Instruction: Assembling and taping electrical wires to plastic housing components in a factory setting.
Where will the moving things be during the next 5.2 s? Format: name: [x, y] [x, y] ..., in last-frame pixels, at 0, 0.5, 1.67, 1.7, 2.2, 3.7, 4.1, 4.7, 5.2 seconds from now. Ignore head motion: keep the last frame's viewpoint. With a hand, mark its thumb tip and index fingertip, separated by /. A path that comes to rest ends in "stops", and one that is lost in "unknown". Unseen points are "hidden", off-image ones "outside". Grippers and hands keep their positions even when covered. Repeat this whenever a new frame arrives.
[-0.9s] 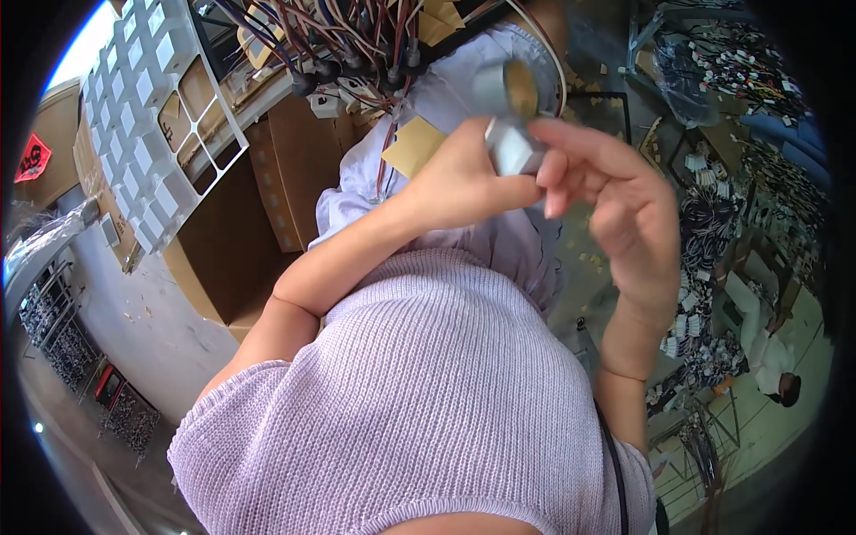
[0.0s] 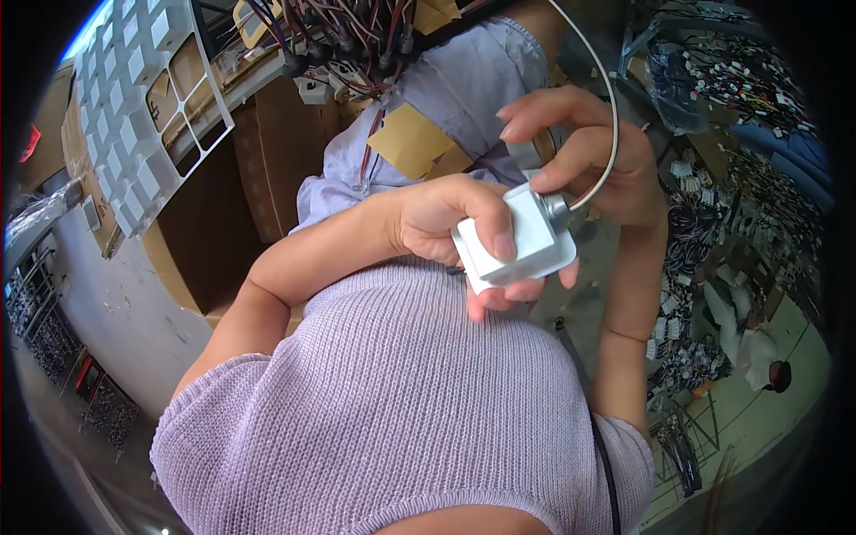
white plastic housing with cable: [515, 238] [516, 190] [509, 170] [506, 164] [495, 232] [484, 155] [486, 249] [489, 201] [467, 212]
roll of gray tape: [531, 150] hidden [560, 193] [554, 189] [521, 161] [506, 133] [534, 185] [518, 141] [526, 165]
left hand: [501, 247]/[566, 288] [516, 240]/[545, 208] [506, 199]/[520, 145] [506, 195]/[519, 140] [477, 229]/[562, 259] [507, 190]/[514, 153] [514, 183]/[570, 247] [525, 195]/[517, 185] [497, 199]/[515, 228]
right hand: [552, 195]/[547, 191] [568, 206]/[559, 187] [549, 199]/[549, 169] [545, 200]/[549, 170] [562, 252]/[507, 120] [603, 169]/[557, 126] [550, 259]/[503, 173] [564, 160]/[534, 123] [508, 196]/[502, 166]

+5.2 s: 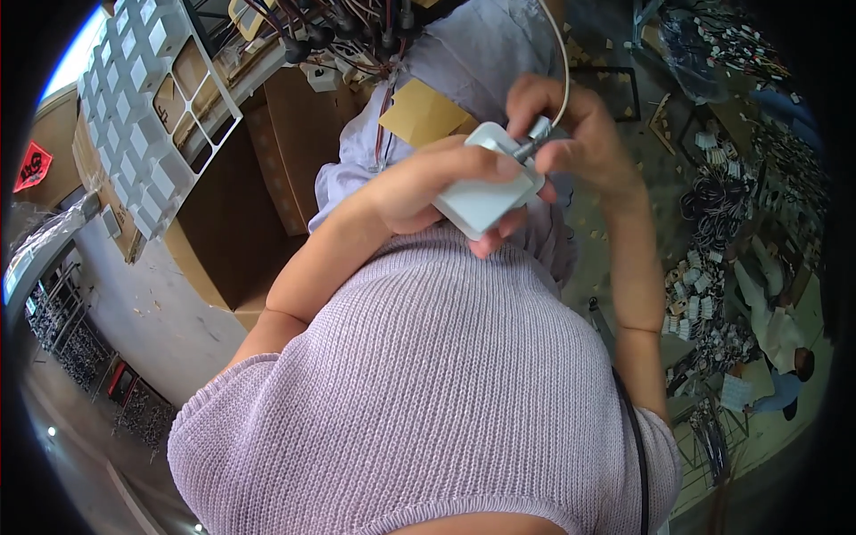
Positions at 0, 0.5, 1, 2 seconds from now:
white plastic housing with cable: [487, 183] [492, 175] [458, 143] hidden
roll of gray tape: [544, 131] [510, 114] [522, 158] hidden
left hand: [517, 167]/[540, 199] [523, 161]/[520, 149] [501, 145]/[499, 148] [480, 174]/[476, 165]
right hand: [528, 164]/[520, 134] [515, 103]/[505, 88] [520, 170]/[505, 159] [496, 164]/[510, 155]

